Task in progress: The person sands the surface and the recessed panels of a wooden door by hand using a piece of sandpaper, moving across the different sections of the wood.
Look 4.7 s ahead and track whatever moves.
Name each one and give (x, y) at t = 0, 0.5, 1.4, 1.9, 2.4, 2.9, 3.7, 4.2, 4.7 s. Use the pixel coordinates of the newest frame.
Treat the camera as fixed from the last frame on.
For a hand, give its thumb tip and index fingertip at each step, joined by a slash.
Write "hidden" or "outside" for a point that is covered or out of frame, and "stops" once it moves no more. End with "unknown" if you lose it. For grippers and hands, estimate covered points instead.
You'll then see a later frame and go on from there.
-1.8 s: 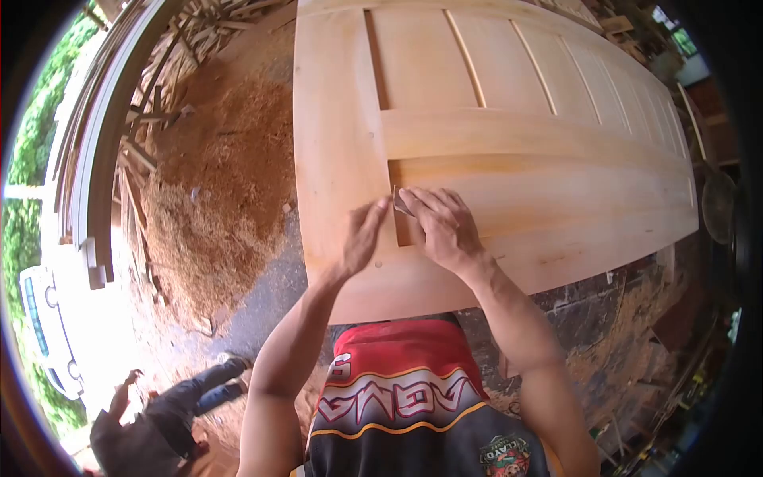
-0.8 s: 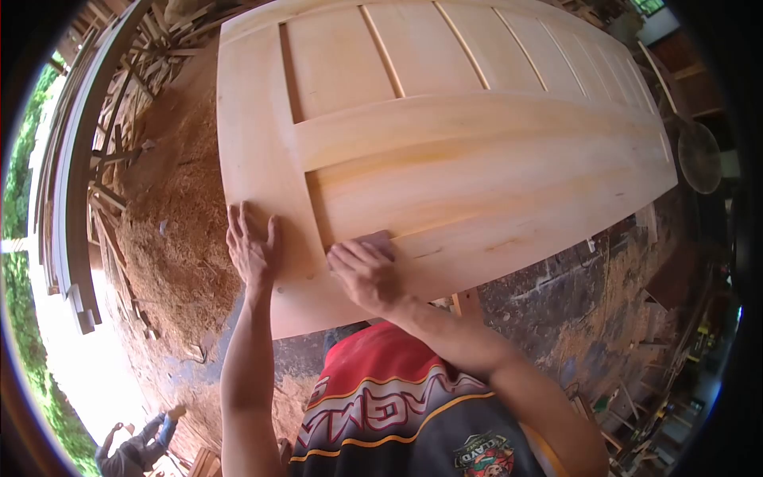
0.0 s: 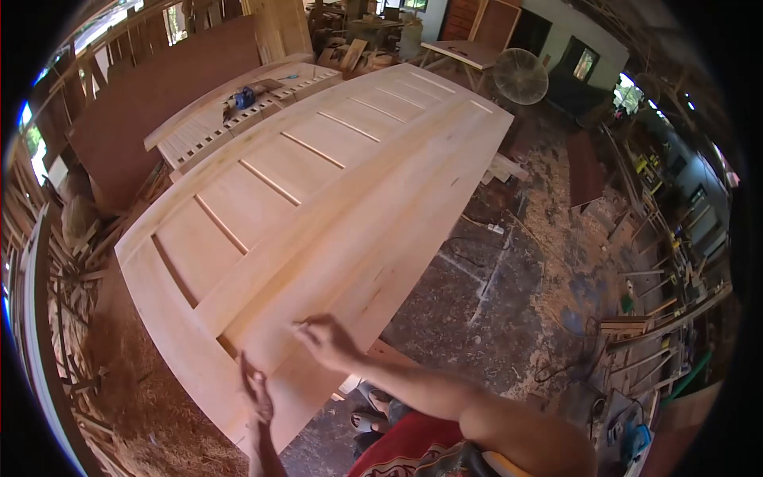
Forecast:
small brown folded sandpaper: (287, 343) (264, 362) (394, 229) (374, 239) (396, 216) (293, 364) (430, 175) (441, 164) (442, 160)
left hand: (255, 374)/(231, 356) (275, 359)/(270, 355) (404, 228)/(402, 223) (390, 239)/(383, 227) (412, 218)/(402, 205) (298, 347)/(280, 347) (448, 179)/(442, 167) (452, 170)/(447, 160) (454, 166)/(448, 157)
right hand: (298, 333)/(293, 326) (408, 304)/(403, 290) (450, 190)/(456, 173) (451, 177)/(450, 160) (448, 154)/(445, 142) (451, 153)/(446, 143) (451, 152)/(448, 144) (485, 135)/(489, 127) (486, 134)/(489, 126)

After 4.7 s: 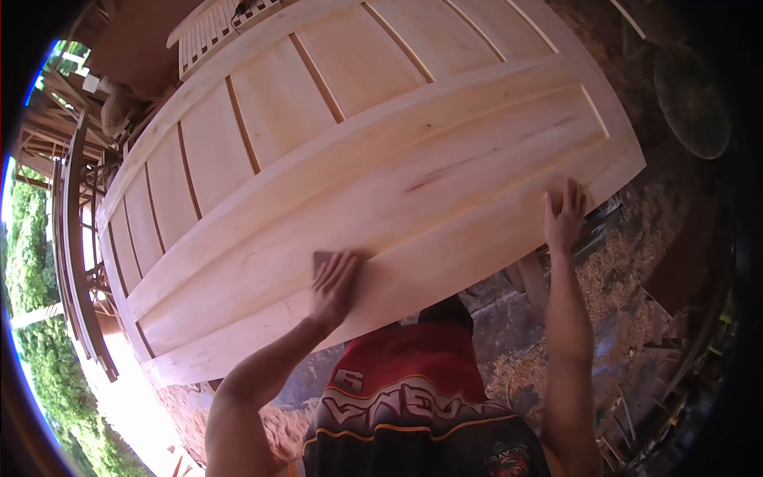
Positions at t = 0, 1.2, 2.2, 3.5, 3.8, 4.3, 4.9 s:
small brown folded sandpaper: (328, 264) (504, 182) (601, 132) (627, 142) (606, 130) (600, 138) (583, 142)
left hand: (352, 280)/(354, 257) (520, 207)/(527, 183) (610, 148)/(613, 141) (630, 140)/(622, 139) (614, 139)/(609, 137) (608, 155)/(613, 143) (595, 159)/(599, 147)
right hand: (547, 195)/(568, 179) (603, 163)/(615, 156) (609, 164)/(617, 157) stops

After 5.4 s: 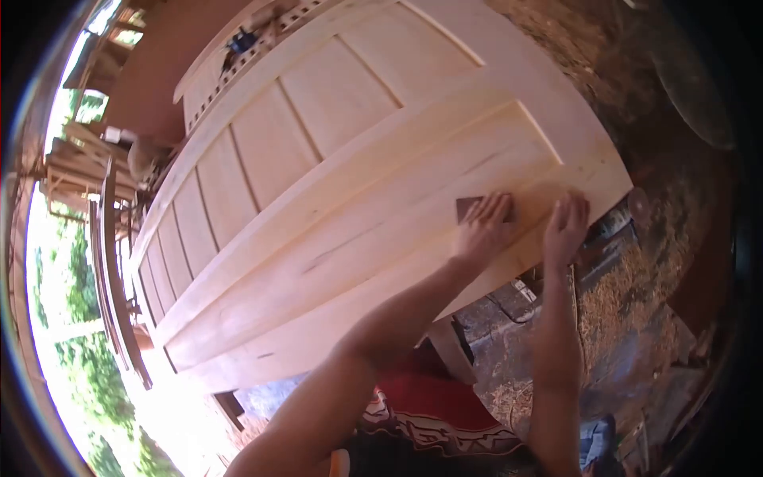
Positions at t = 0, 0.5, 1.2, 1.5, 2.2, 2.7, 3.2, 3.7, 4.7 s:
small brown folded sandpaper: (473, 209) (268, 333) (205, 372) (202, 380) (180, 357) (174, 339) (171, 339) (163, 345) (179, 332)
left hand: (496, 226)/(501, 197) (290, 336)/(281, 319) (208, 369)/(203, 361) (207, 377)/(198, 371) (183, 358)/(183, 351) (169, 365)/(166, 368) stops
right hand: (559, 202)/(570, 192) (489, 219)/(509, 201) (376, 266)/(386, 247) (384, 257)/(395, 239) (183, 363)/(174, 358) (179, 342)/(174, 340) (176, 343)/(173, 342) (168, 350)/(165, 348) (185, 339)/(181, 336)

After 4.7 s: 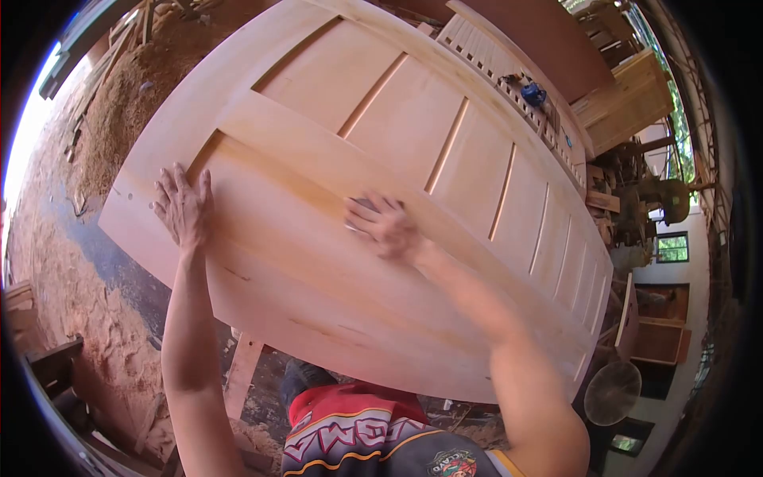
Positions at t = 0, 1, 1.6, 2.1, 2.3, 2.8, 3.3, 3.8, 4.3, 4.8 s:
small brown folded sandpaper: (362, 212) (454, 270) (466, 275) (521, 321) (540, 330) (540, 326) (544, 319) (583, 350) (583, 349) (571, 339)
left hand: (204, 174)/(173, 165) (300, 256)/(262, 238) unknown
right hand: (358, 235)/(347, 216) (452, 291)/(443, 273) (467, 298)/(461, 279) (516, 334)/(522, 319) (529, 339)/(537, 326) (556, 358)/(563, 349) (561, 380)/(567, 383) stops

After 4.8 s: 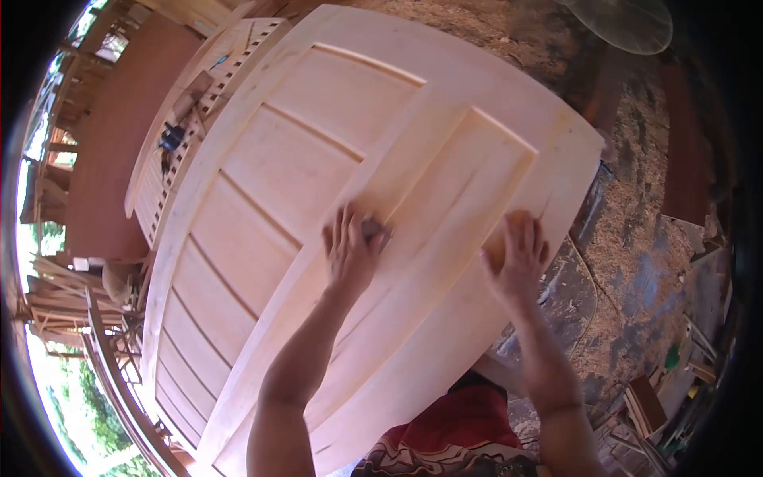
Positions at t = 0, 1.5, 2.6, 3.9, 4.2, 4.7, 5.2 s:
small brown folded sandpaper: (371, 228) (405, 88) (286, 391) (593, 253) (523, 301) (502, 279) (483, 112)
left hand: (377, 238)/(356, 213) (425, 85)/(416, 85) (285, 386)/(281, 383) (640, 342)/(641, 317) (671, 392)/(671, 369) (614, 346)/(607, 309) (452, 286)/(414, 300)
right hand: (486, 251)/(510, 215) (474, 248)/(510, 209) (469, 256)/(501, 218) (599, 271)/(588, 261) (533, 309)/(520, 296) (516, 287)/(496, 274) (496, 114)/(478, 111)

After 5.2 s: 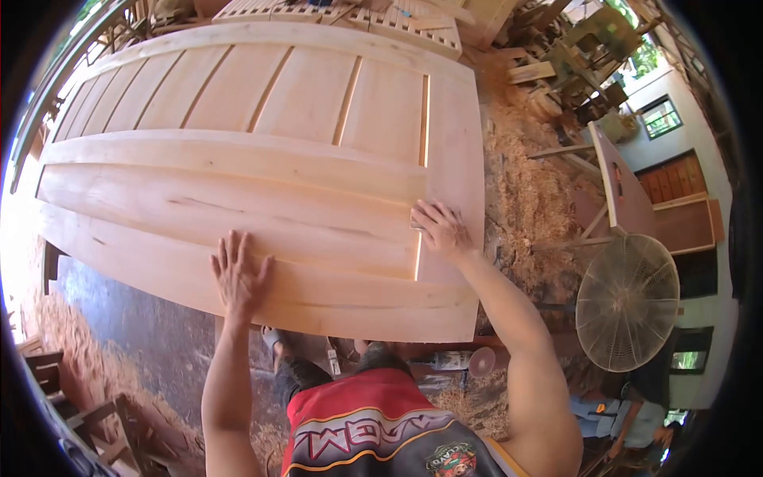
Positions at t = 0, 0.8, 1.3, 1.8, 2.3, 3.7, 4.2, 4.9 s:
small brown folded sandpaper: (421, 218) (425, 224) (422, 259) (429, 232) (430, 216) (429, 247) (429, 194) (325, 145)
left hand: (268, 258)/(244, 234) (263, 255)/(242, 234) (263, 256)/(242, 236) (260, 254)/(240, 234) (260, 255)/(241, 235) (261, 255)/(241, 235) (261, 255)/(242, 233) (259, 176)/(233, 153)
right hand: (427, 230)/(419, 213) (430, 246)/(418, 230) (434, 280)/(416, 272) (431, 269)/(418, 259) (430, 241)/(419, 232) (435, 269)/(420, 262) (425, 204)/(429, 185) (318, 155)/(319, 142)

